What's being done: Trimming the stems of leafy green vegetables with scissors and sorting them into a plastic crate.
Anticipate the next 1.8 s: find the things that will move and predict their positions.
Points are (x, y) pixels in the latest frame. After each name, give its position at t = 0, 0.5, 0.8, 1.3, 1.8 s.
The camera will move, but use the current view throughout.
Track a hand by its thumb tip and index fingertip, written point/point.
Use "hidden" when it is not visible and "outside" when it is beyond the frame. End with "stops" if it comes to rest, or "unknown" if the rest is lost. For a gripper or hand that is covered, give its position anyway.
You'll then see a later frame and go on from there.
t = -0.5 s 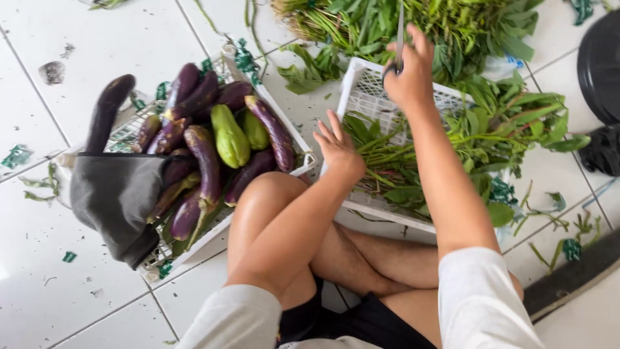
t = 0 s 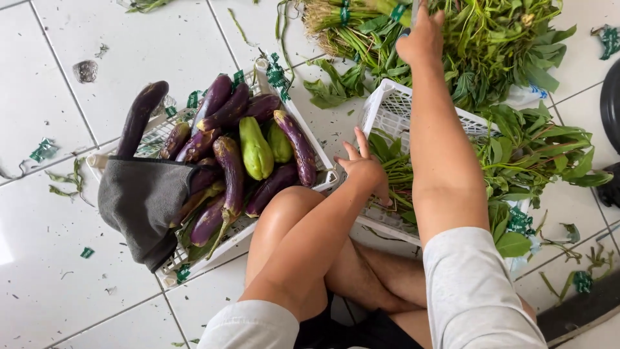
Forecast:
scissors with gray and teal handles: (414, 19) (464, 74) (467, 203) (457, 231) (433, 269)
bunch of leafy greens with a green tie: (453, 23) (443, 50) (456, 149) (453, 166) (450, 171)
left hand: (384, 204)/(363, 161) (395, 203)/(368, 163) (401, 187)/(376, 151) (415, 211)/(431, 183) (418, 212)/(439, 181)
right hand: (415, 45)/(423, 4) (440, 80)/(449, 62) (442, 194)/(451, 179) (441, 221)/(437, 217) (449, 281)/(412, 275)

